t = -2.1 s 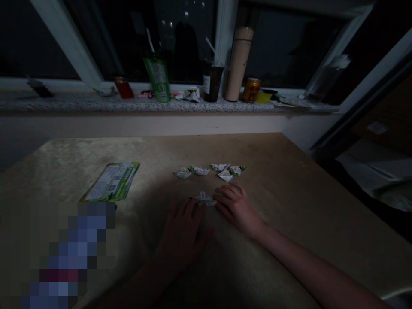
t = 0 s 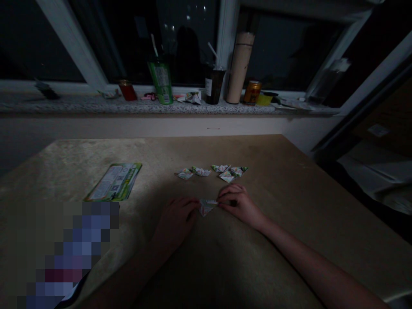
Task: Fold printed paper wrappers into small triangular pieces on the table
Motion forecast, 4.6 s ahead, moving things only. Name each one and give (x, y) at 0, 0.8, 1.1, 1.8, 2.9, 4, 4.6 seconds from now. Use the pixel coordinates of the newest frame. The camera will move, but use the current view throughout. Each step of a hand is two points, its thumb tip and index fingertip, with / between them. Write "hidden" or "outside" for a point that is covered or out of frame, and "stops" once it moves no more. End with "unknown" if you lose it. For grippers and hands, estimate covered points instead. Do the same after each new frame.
left hand: (194, 210)/(202, 207) (216, 241)/(213, 207) (218, 242)/(216, 208) (223, 240)/(219, 207) stops
right hand: (219, 205)/(217, 204) (218, 204)/(218, 203) (217, 200)/(220, 201) (217, 200)/(219, 201) (220, 202)/(219, 203) (222, 202)/(222, 199) (222, 202)/(222, 197)

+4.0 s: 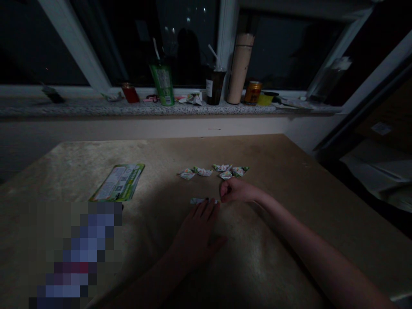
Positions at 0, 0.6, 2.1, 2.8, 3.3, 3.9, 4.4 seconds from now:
left hand: (226, 239)/(221, 207) (225, 239)/(221, 207) (222, 236)/(220, 207) (209, 222)/(210, 203) (189, 210)/(195, 208) (192, 209)/(197, 207) (187, 211)/(195, 207)
right hand: (224, 202)/(224, 198) (224, 202)/(224, 197) (220, 202)/(220, 200) (213, 207)/(209, 206) (210, 213)/(210, 206) (200, 215)/(202, 213) (204, 210)/(202, 212)

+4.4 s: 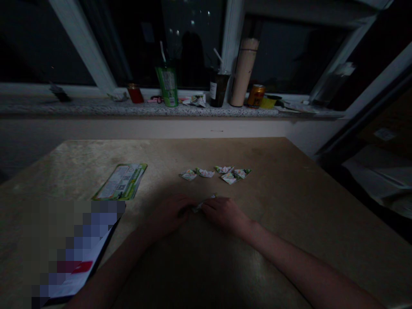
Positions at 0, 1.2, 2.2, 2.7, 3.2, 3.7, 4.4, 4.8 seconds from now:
left hand: (188, 212)/(196, 208) (192, 209)/(194, 207) (191, 208)/(196, 205) (189, 208)/(196, 206) (192, 207)/(196, 205) (191, 208)/(196, 206) (189, 206)/(196, 207) (195, 208)/(195, 201)
right hand: (206, 211)/(204, 213) (205, 218)/(201, 217) (202, 223)/(198, 216) (202, 223)/(199, 216) (200, 222)/(199, 216) (203, 225)/(202, 219) (213, 207)/(206, 204) (219, 202)/(211, 197)

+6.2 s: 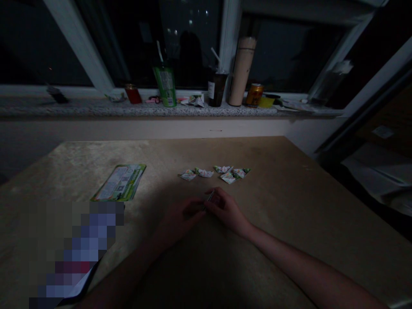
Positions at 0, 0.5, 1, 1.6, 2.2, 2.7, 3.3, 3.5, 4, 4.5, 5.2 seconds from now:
folded printed paper wrapper: (209, 197) (206, 199) (202, 203) (202, 208) (204, 210) (203, 212) (205, 204) (207, 204) (206, 204) (206, 201) (206, 200)
left hand: (204, 213)/(205, 201) (205, 216)/(205, 192) (201, 209)/(203, 198) (199, 207)/(205, 197) (196, 211)/(208, 198) (193, 214)/(207, 202) (197, 208)/(205, 197) (201, 210)/(207, 199) (202, 200)/(203, 197) (207, 201)/(210, 208) (212, 208)/(211, 209)
right hand: (205, 203)/(206, 197) (203, 210)/(205, 191) (201, 217)/(201, 201) (204, 211)/(203, 198) (211, 209)/(203, 200) (212, 211)/(202, 204) (211, 204)/(207, 196) (213, 207)/(206, 199) (212, 209)/(205, 200) (213, 208)/(207, 189) (216, 204)/(211, 192)

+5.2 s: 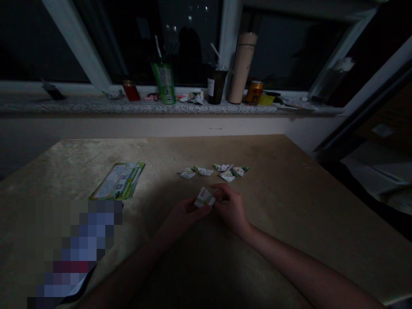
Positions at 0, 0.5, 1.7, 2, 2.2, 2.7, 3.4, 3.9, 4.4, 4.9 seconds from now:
folded printed paper wrapper: (205, 198) (200, 196) (203, 198) (202, 198) (202, 198) (208, 209) (211, 207) (209, 208) (207, 205) (206, 200)
left hand: (211, 207)/(211, 207) (206, 206)/(206, 203) (208, 211)/(211, 218) (208, 209)/(210, 217) (207, 209)/(207, 218) (211, 219)/(207, 232) (212, 220)/(207, 234) (211, 218)/(207, 232) (210, 215)/(207, 229) (207, 211)/(205, 224)
right hand: (215, 202)/(210, 191) (210, 206)/(206, 194) (204, 201)/(205, 208) (206, 200)/(208, 207) (209, 197)/(210, 208) (206, 197)/(210, 207) (199, 206)/(206, 212) (205, 196)/(210, 207) (210, 192)/(212, 208) (211, 192)/(213, 209)

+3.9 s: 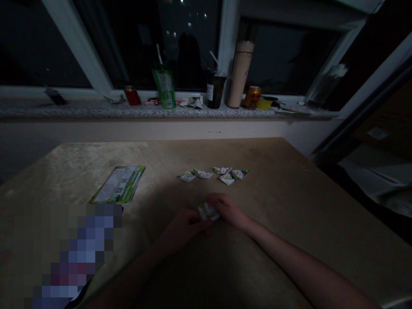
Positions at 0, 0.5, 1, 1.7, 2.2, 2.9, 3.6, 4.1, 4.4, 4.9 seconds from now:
left hand: (211, 221)/(207, 236) (210, 218)/(207, 232) (207, 214)/(205, 228) (209, 218)/(206, 233) (210, 220)/(208, 235) (199, 204)/(197, 223) (198, 209)/(198, 205) (202, 220)/(208, 211) (204, 216)/(208, 211) (200, 208)/(199, 207)
right hand: (205, 199)/(210, 210) (209, 195)/(212, 211) (210, 195)/(213, 213) (200, 210)/(204, 209) (204, 202)/(205, 211) (211, 200)/(208, 199) (212, 205)/(209, 202) (212, 219)/(210, 213) (209, 218)/(209, 213) (208, 204)/(209, 209)

